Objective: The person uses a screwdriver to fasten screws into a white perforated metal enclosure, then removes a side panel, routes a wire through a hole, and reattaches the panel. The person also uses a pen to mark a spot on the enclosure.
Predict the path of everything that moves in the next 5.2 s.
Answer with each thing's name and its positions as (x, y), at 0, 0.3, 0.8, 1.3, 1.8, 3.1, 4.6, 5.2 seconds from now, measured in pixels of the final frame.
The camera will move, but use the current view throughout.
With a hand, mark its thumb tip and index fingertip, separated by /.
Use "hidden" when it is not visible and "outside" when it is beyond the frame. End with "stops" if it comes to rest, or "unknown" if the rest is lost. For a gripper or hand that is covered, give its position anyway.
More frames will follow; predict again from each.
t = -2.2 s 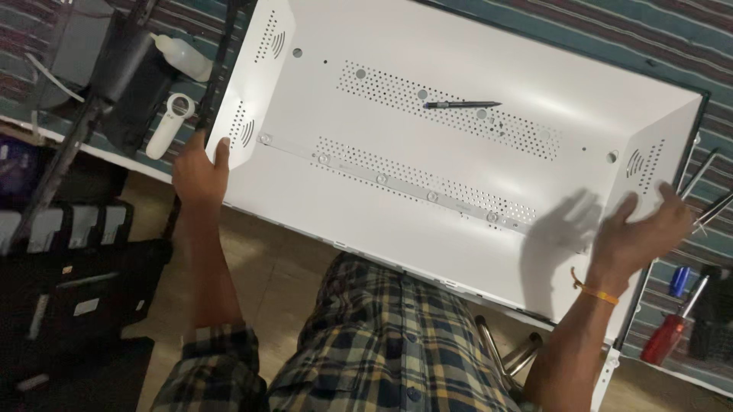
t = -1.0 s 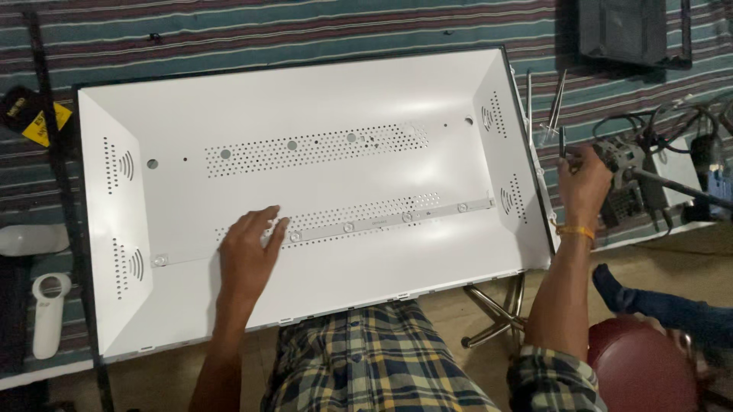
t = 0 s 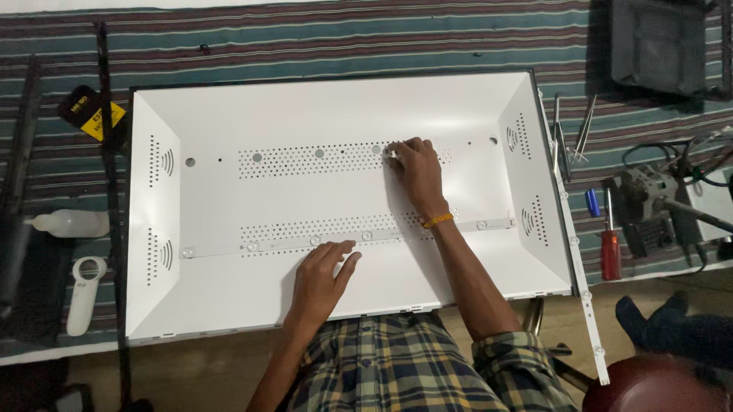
red-handled screwdriver: (609, 245) (609, 245) (609, 245) (609, 245) (609, 245) (609, 245) (615, 234) (646, 218)
left hand: (357, 257)/(353, 245) (351, 259)/(346, 248) (357, 257)/(352, 246) (358, 267)/(354, 255) (381, 267)/(377, 255) (401, 153)/(402, 148) (507, 219)/(506, 219) (477, 208)/(475, 203)
right hand: (391, 159)/(390, 152) (405, 151)/(404, 146) (399, 160)/(399, 160) (442, 153)/(438, 154) (495, 176)/(490, 175) (582, 207)/(583, 196) (616, 233)/(622, 227) (633, 224)/(663, 217)

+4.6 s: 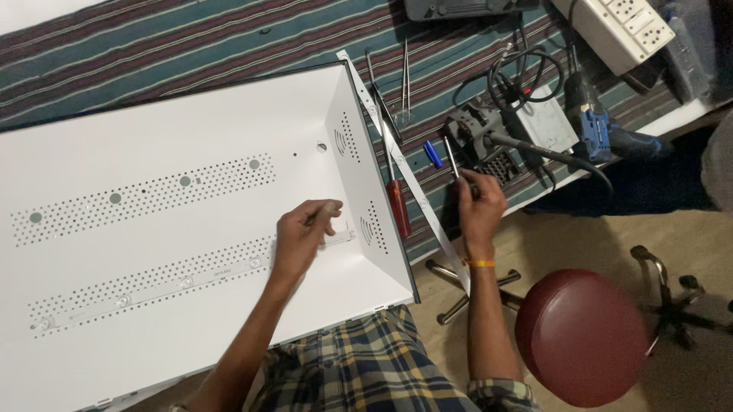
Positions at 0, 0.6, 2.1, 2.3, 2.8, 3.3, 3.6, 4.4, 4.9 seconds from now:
red-handled screwdriver: (460, 181) (462, 164) (302, 117) (294, 118) (298, 108) (312, 106) (330, 103) (161, 136) (136, 146)
left hand: (333, 209)/(340, 206) (304, 205)/(304, 199) (307, 146)/(307, 125) (309, 142)/(311, 131) (313, 135)/(301, 124) (309, 154)/(297, 132) (305, 153)/(301, 145) (135, 192)/(145, 186) (26, 212)/(58, 203)
right hand: (459, 180)/(464, 172) (451, 174)/(473, 159) (289, 126)/(290, 95) (288, 133)/(269, 85) (292, 129)/(282, 87) (305, 117)/(300, 75) (318, 114)/(325, 69) (147, 145)/(177, 79) (139, 148)/(112, 104)

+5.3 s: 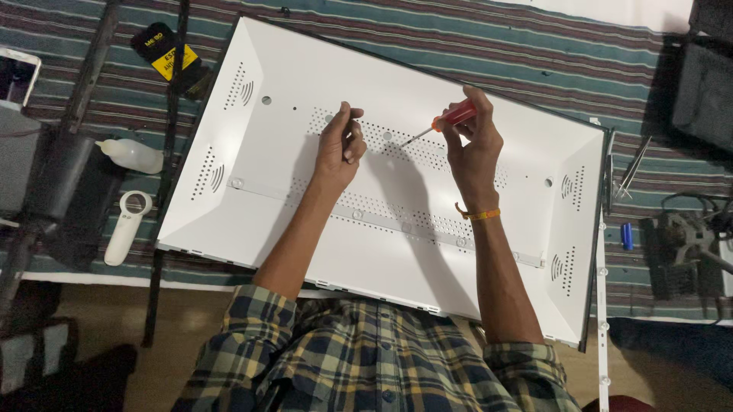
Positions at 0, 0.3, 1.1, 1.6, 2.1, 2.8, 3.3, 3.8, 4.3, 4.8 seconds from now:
red-handled screwdriver: (449, 119) (438, 111) (444, 105) (470, 83) (366, 45) (316, 56) (300, 57) (292, 55) (290, 53) (287, 62)
small black screw: (409, 144) (409, 144) (403, 127) (400, 116) hidden hidden hidden hidden hidden hidden
left hand: (342, 103)/(359, 114) (409, 128)/(410, 119) (433, 131)/(429, 122) (400, 95)/(405, 122) (274, 83)/(282, 120) (251, 90)/(263, 115) (307, 96)/(304, 83) (298, 79)/(303, 82) (305, 83)/(306, 85) (306, 86)/(306, 91)
right hand: (438, 117)/(465, 88) (435, 112)/(444, 91) (424, 114)/(431, 80) (452, 86)/(484, 47) (357, 47)/(390, 1) (308, 62)/(313, 19) (285, 66)/(299, 33) (272, 78)/(273, 32) (285, 71)/(290, 50) (288, 71)/(286, 52)

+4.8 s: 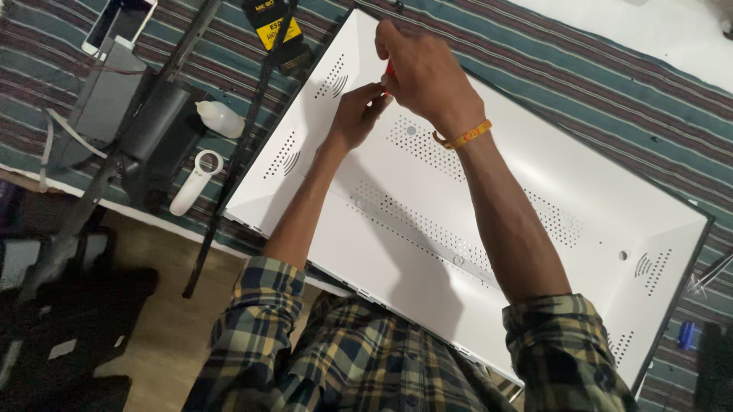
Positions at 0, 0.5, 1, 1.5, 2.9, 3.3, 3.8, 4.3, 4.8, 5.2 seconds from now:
red-handled screwdriver: (389, 71) (381, 67) (372, 64) (441, 75) (687, 395) stops
left hand: (394, 92)/(390, 96) (389, 89)/(388, 89) (394, 89)/(377, 94) (352, 90)/(371, 114) (583, 262)/(641, 289) (665, 364)/(692, 328) (608, 288)/(609, 288) (566, 307)/(562, 304) (564, 350)/(558, 340) (548, 363)/(544, 357)
right hand: (385, 77)/(390, 59) (376, 72)/(391, 60) (355, 85)/(369, 50) (445, 80)/(459, 52) (660, 372)/(652, 358) (620, 334)/(602, 313) (725, 296)/(716, 285) (681, 272)/(677, 266) (608, 356)/(613, 333) (583, 348)/(595, 332)

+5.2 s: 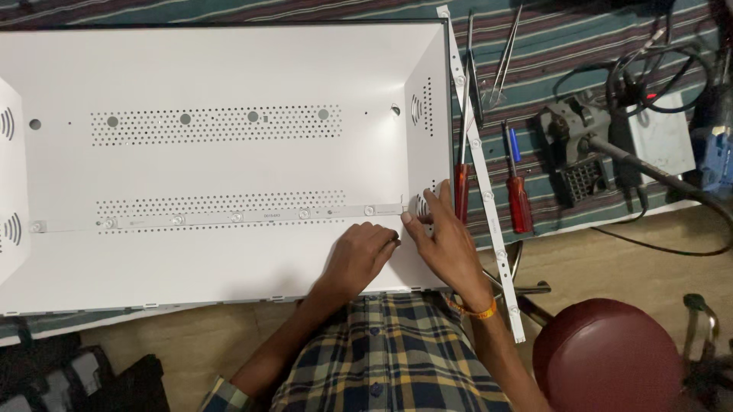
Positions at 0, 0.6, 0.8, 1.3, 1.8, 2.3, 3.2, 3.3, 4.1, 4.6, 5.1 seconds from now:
left hand: (395, 246)/(392, 241) (397, 253)/(394, 248) (400, 259)/(397, 250) (421, 299)/(419, 278) (413, 300)/(410, 289) (417, 299)/(411, 288) (376, 231)/(372, 227) (373, 230)/(370, 227) (415, 202)/(391, 210) (390, 220)/(385, 223) (407, 215)/(394, 221)
right hand: (408, 214)/(431, 188) (446, 186)/(442, 177) (458, 207)/(453, 194) (472, 266)/(466, 257) (476, 270)/(470, 258) (461, 276)/(459, 261) (445, 278)/(442, 254) (446, 264)/(440, 247) (400, 285)/(387, 275) (420, 181)/(417, 161) (415, 149)/(390, 168)

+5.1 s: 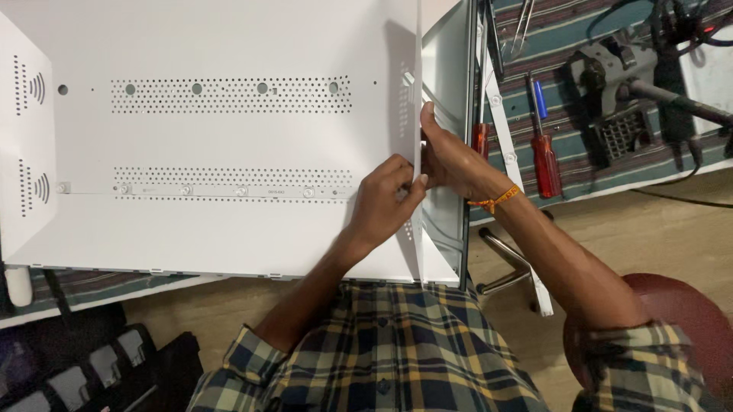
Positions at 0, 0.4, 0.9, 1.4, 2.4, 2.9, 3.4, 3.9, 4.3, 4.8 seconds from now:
white perforated reflector sheet: (229, 140) (226, 138) (226, 139) (227, 139) (231, 138) (224, 139) (224, 143) (225, 143) (226, 143) (215, 147)
thin white wire: hidden hidden hidden hidden hidden hidden (397, 122) (393, 109) (389, 98) (384, 85)
left hand: (425, 179)/(411, 186) (394, 178)/(389, 188) (395, 178)/(391, 188) (396, 175)/(390, 188) (430, 177)/(414, 186) (400, 47)/(377, 33) (336, 73)/(342, 74) (341, 70)/(348, 72) (337, 67)/(342, 70) (325, 70)/(326, 75)
right hand: (432, 106)/(407, 134) (425, 140)/(409, 166) (424, 143)/(400, 161) (427, 133)/(397, 151) (430, 44)/(413, 52) (395, 53)/(402, 33) (435, 58)/(427, 43) (386, 114)/(373, 97) (378, 90)/(387, 92) (396, 77)/(389, 71)

